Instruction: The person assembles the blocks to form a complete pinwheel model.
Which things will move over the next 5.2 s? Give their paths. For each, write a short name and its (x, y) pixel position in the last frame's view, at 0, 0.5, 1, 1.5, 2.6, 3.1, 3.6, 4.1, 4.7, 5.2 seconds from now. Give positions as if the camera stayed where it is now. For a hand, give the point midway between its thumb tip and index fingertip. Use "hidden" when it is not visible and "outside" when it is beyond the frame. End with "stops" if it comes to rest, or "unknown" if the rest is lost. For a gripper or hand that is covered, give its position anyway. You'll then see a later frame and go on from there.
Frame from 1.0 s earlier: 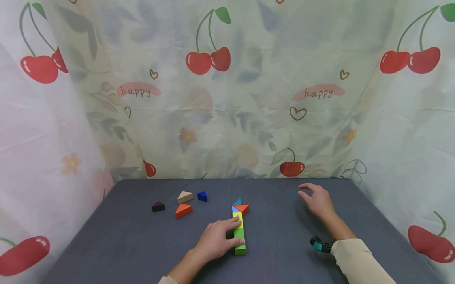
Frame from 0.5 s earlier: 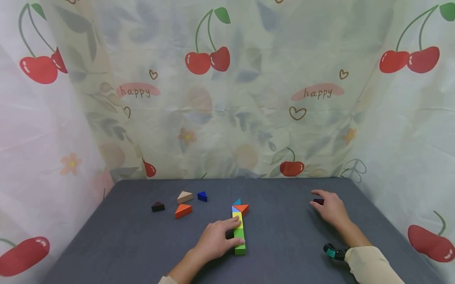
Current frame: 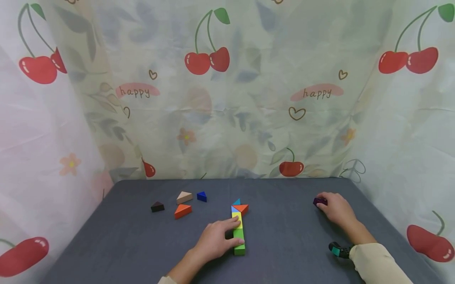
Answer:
purple triangular block: (321, 202) (320, 200) (311, 196) (295, 190) (265, 185) (253, 190) (247, 193) (248, 194) (244, 194) (241, 194)
right hand: (313, 200) (312, 199) (304, 195) (290, 187) (261, 183) (250, 187) (244, 191) (250, 187) (247, 186) (241, 187)

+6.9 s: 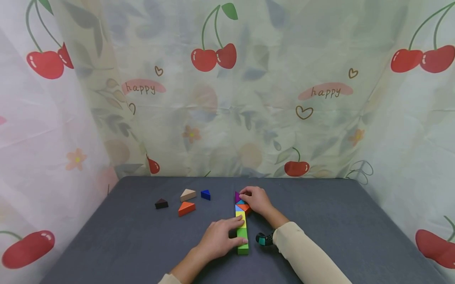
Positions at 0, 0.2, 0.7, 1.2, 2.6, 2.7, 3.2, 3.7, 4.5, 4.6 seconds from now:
right hand: (239, 193) (239, 193) (240, 193) (240, 193) (249, 204) (248, 207) (245, 219) (242, 224) unknown

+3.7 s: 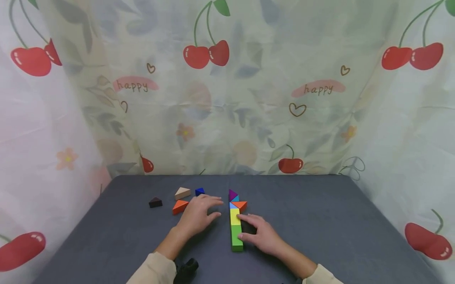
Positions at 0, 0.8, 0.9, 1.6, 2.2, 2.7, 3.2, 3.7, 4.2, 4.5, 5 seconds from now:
dark blue triangular block: (200, 191) (200, 191) (200, 191) (203, 194) (212, 194) (221, 199) (224, 200) stops
left hand: (223, 206) (210, 193) (209, 192) (207, 192) (217, 192) (225, 197) (226, 196) (227, 195) (228, 195) (228, 195) (223, 194)

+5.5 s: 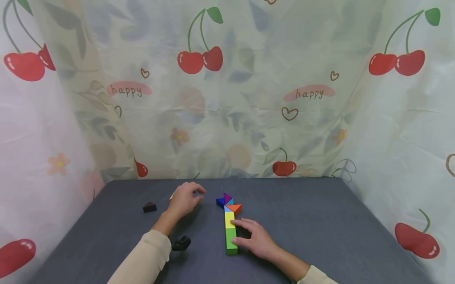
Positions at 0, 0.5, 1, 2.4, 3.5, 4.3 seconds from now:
orange triangular block: (177, 210) (177, 210) (177, 210) (178, 209) (200, 207) (213, 205)
left hand: (205, 193) (194, 195) (188, 200) (181, 204) (204, 204) (216, 200)

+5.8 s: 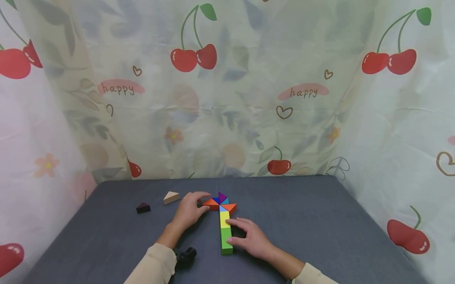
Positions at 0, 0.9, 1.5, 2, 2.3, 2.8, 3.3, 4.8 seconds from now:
natural wood triangular block: (171, 197) (171, 196) (172, 196) (173, 196) (175, 195) (180, 195) (185, 198) (206, 216)
left hand: (211, 199) (186, 190) (178, 191) (176, 192) (179, 191) (185, 192) (190, 195) (209, 212)

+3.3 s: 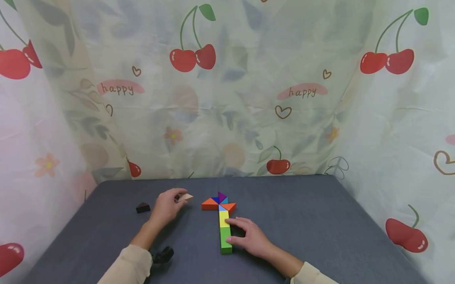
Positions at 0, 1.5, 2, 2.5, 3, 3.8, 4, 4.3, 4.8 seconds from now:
natural wood triangular block: (185, 198) (205, 215) (206, 215) (210, 213) stops
left hand: (189, 194) (208, 211) (204, 214) (210, 212) (211, 211) (211, 210) (211, 209) (210, 209) (201, 205)

